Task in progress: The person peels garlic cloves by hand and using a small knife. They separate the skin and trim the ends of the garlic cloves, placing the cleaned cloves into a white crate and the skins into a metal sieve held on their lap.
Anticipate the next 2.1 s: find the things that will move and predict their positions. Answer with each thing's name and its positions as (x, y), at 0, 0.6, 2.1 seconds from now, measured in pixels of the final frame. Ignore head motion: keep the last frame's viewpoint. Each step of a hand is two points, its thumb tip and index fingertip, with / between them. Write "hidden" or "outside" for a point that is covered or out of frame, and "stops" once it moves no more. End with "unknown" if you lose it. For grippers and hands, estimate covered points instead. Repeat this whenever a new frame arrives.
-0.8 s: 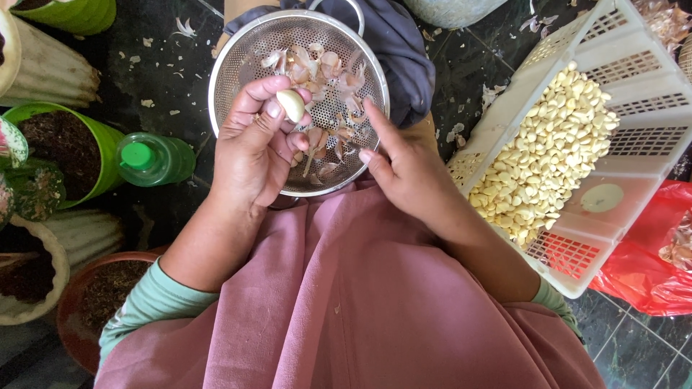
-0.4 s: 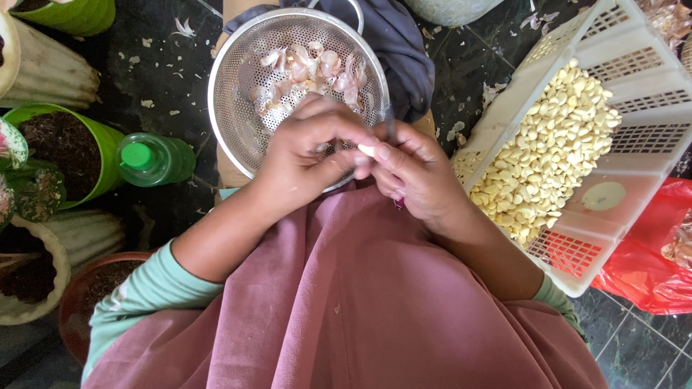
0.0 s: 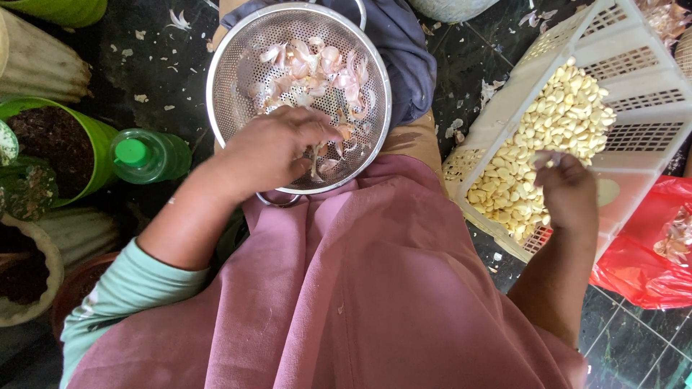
unpeeled garlic piece with stem: (320, 148) (336, 132) (356, 144)
left hand: (303, 158)/(341, 134) (324, 139)/(339, 101) (362, 155)/(353, 125)
right hand: (535, 160)/(544, 154) (391, 167)/(375, 118) (369, 140)/(352, 108)

